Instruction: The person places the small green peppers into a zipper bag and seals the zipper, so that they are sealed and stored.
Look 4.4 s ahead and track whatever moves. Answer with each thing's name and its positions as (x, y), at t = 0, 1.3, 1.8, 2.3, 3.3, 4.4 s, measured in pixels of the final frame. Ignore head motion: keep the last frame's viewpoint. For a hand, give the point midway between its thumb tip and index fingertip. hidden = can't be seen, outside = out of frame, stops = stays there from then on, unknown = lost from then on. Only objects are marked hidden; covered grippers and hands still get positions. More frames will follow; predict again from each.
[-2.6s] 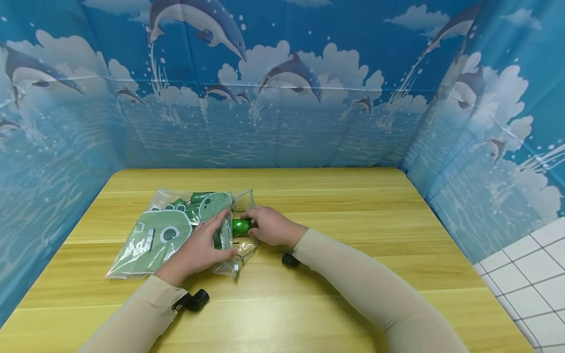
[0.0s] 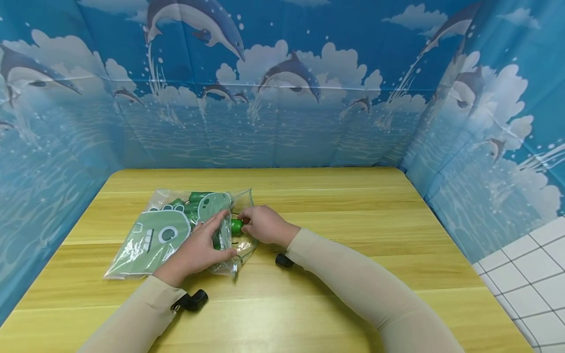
right hand: (248, 225) (258, 214) (270, 209) (280, 208) (290, 208) (292, 208)

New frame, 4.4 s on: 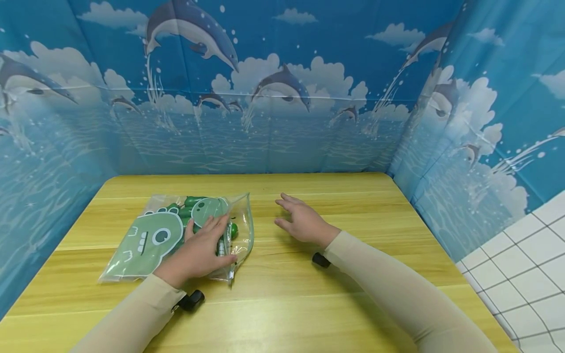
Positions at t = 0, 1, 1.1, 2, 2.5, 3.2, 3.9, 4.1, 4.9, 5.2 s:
left hand: (242, 234) (240, 230) (237, 231) (228, 258) (234, 266) (241, 270) (243, 275) (245, 276) (258, 274) (257, 276)

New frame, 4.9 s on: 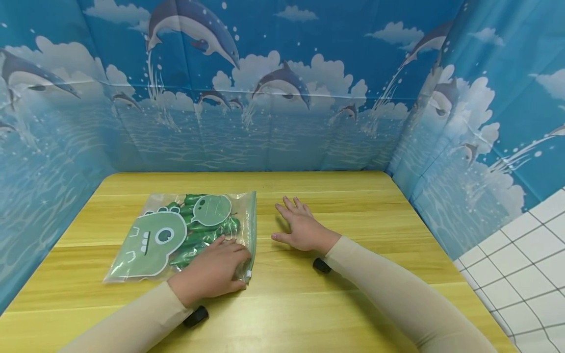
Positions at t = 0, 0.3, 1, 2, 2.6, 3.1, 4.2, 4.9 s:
left hand: (257, 270) (257, 272) (255, 271) (251, 257) (250, 251) (250, 249) (252, 245) (253, 245)

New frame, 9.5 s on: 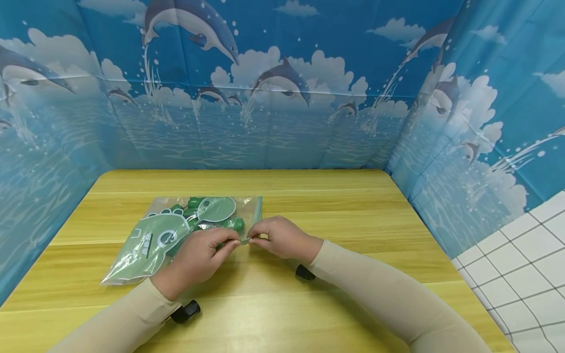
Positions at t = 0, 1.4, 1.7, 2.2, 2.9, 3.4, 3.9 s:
left hand: (248, 243) (245, 238) (243, 236) (241, 233) (239, 233) (238, 233) (235, 230)
right hand: (257, 243) (261, 237) (261, 235) (263, 233) (266, 231) (267, 228) (268, 225)

